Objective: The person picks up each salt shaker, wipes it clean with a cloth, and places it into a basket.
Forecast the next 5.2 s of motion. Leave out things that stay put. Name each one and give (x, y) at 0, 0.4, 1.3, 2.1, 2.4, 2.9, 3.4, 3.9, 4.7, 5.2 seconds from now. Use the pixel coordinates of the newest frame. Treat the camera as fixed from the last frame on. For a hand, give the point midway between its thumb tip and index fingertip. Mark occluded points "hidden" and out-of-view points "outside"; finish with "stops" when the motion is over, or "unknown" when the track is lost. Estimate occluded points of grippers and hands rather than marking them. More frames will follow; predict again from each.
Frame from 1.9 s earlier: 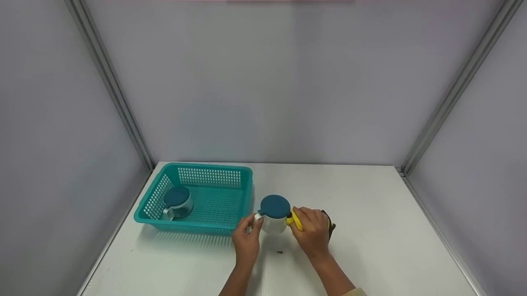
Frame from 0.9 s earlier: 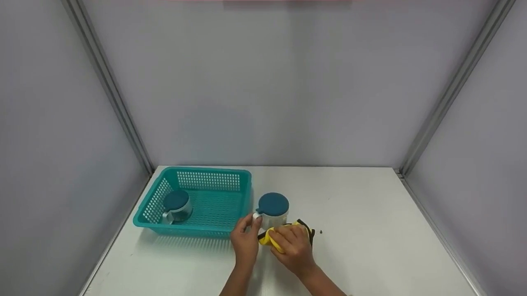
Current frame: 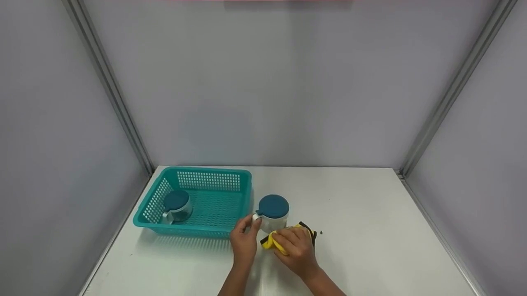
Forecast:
clear shaker with blue lid: (273, 213) (273, 214) (276, 213) (273, 215) (275, 217) (281, 222) (279, 223) (277, 220) stops
yellow and black cloth: (287, 238) (290, 233) (285, 232) (298, 235) (307, 230) (316, 225) (314, 225) (311, 233) (310, 231) (308, 236)
right hand: (272, 239) (276, 233) (271, 234) (285, 232) (292, 225) (302, 216) (300, 217) (294, 225) (292, 224) (288, 230)

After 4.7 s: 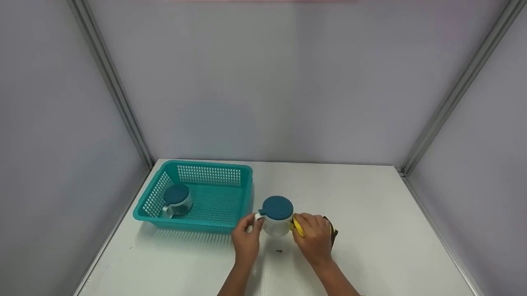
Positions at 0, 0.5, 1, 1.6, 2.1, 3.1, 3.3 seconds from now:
clear shaker with blue lid: (277, 215) (275, 215) (275, 215) (273, 209) (265, 204) (230, 194) (222, 195)
yellow and black cloth: (311, 228) (308, 233) (308, 231) (297, 234) (322, 231) (331, 235) (331, 235)
left hand: (259, 217) (258, 217) (258, 218) (256, 213) (246, 208) (214, 202) (204, 201)
right hand: (293, 220) (289, 227) (290, 225) (283, 231) (311, 226) (325, 227) (325, 228)

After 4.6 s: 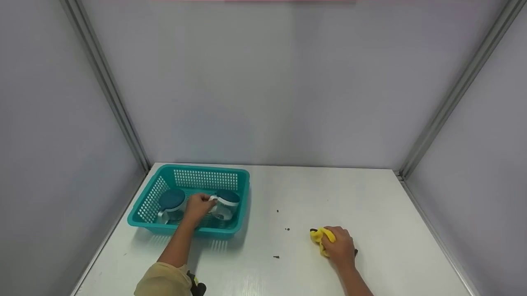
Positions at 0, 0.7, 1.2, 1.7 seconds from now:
left hand: (213, 200) (209, 215) (210, 209) (216, 192)
right hand: (323, 233) (320, 230) (312, 224) (310, 223)

